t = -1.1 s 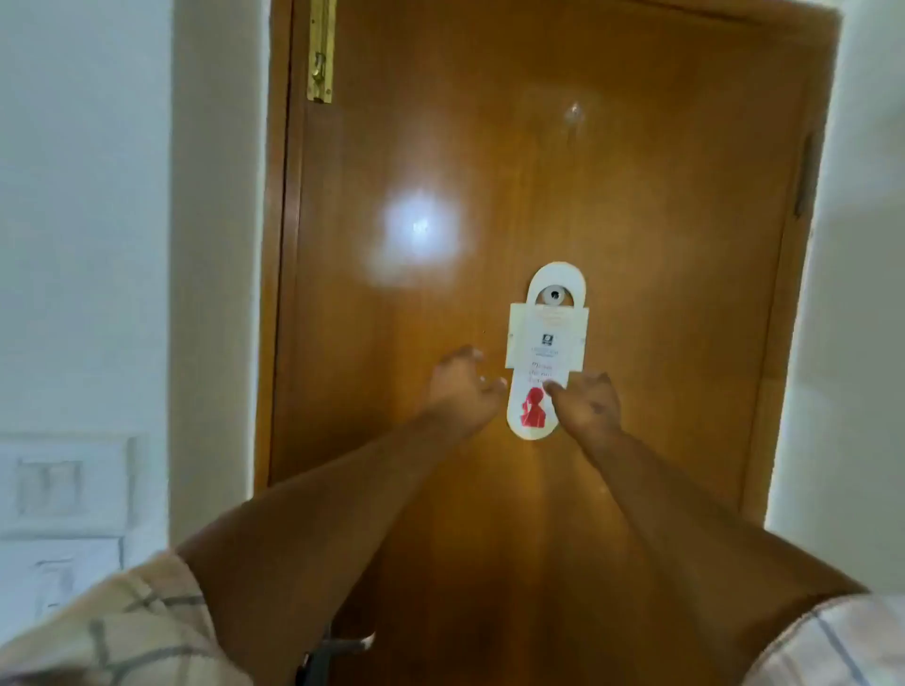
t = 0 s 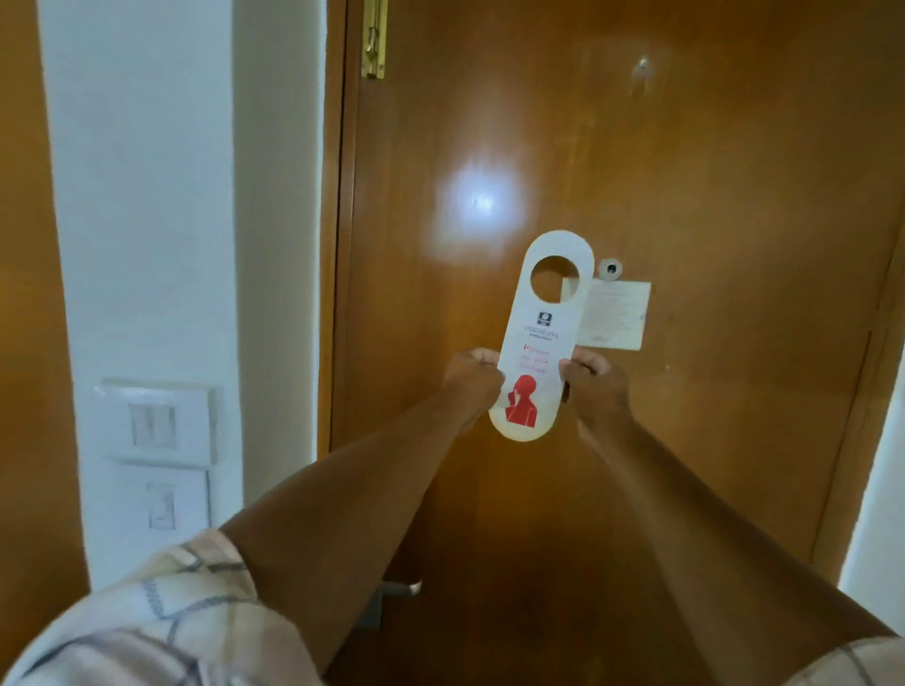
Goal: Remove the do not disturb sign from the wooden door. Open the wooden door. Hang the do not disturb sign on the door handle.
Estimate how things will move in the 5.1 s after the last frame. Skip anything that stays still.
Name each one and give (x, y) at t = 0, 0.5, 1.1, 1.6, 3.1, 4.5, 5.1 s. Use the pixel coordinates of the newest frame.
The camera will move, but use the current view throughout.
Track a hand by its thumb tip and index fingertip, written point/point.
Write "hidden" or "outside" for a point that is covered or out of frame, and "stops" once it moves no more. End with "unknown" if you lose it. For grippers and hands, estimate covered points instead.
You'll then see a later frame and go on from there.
do not disturb sign: (542, 337) (353, 630) outside outside hidden hidden hidden
wooden door with lever handle: (594, 453) (594, 453) (427, 548) (423, 616) outside hidden hidden
left hand: (506, 374)/(509, 363) (321, 683)/(332, 669) outside outside outside outside unknown
right hand: (559, 359)/(561, 347) (395, 633)/(392, 627) (369, 591)/(374, 593) (342, 649)/(340, 683) unknown

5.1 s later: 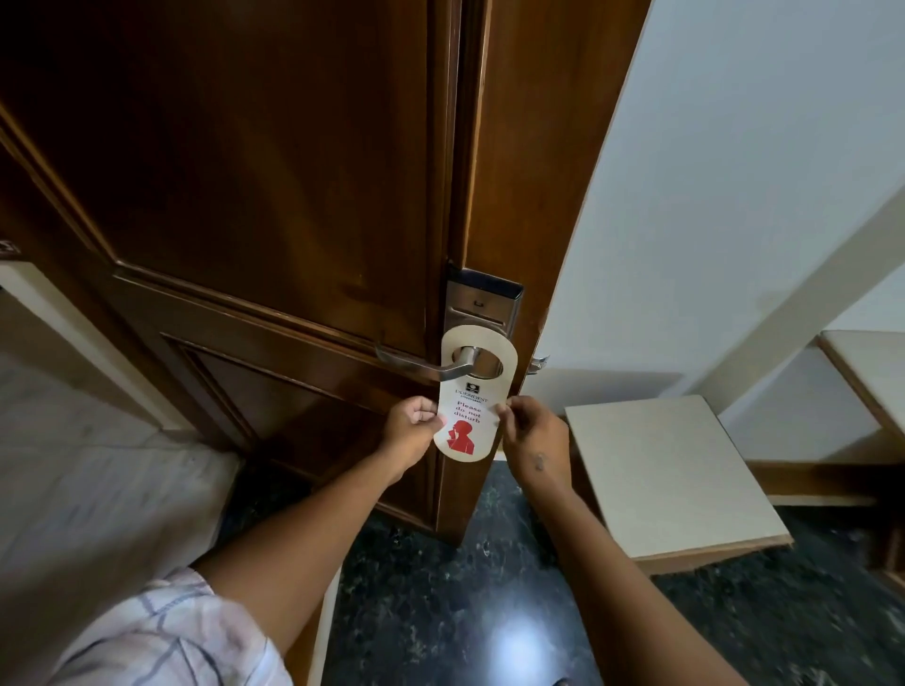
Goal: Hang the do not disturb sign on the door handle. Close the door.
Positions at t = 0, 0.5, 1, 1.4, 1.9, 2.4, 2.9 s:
wooden door with lever handle: (318, 226) (318, 226) (355, 214) (311, 224) outside outside outside
left hand: (442, 424)/(444, 419) (431, 429)/(424, 404) (418, 323)/(406, 279) (535, 325)/(437, 224) unknown
right hand: (498, 401)/(493, 412) (515, 407)/(535, 387) (564, 317)/(540, 307) (501, 423)/(479, 427) (191, 671)/(203, 617) outside outside

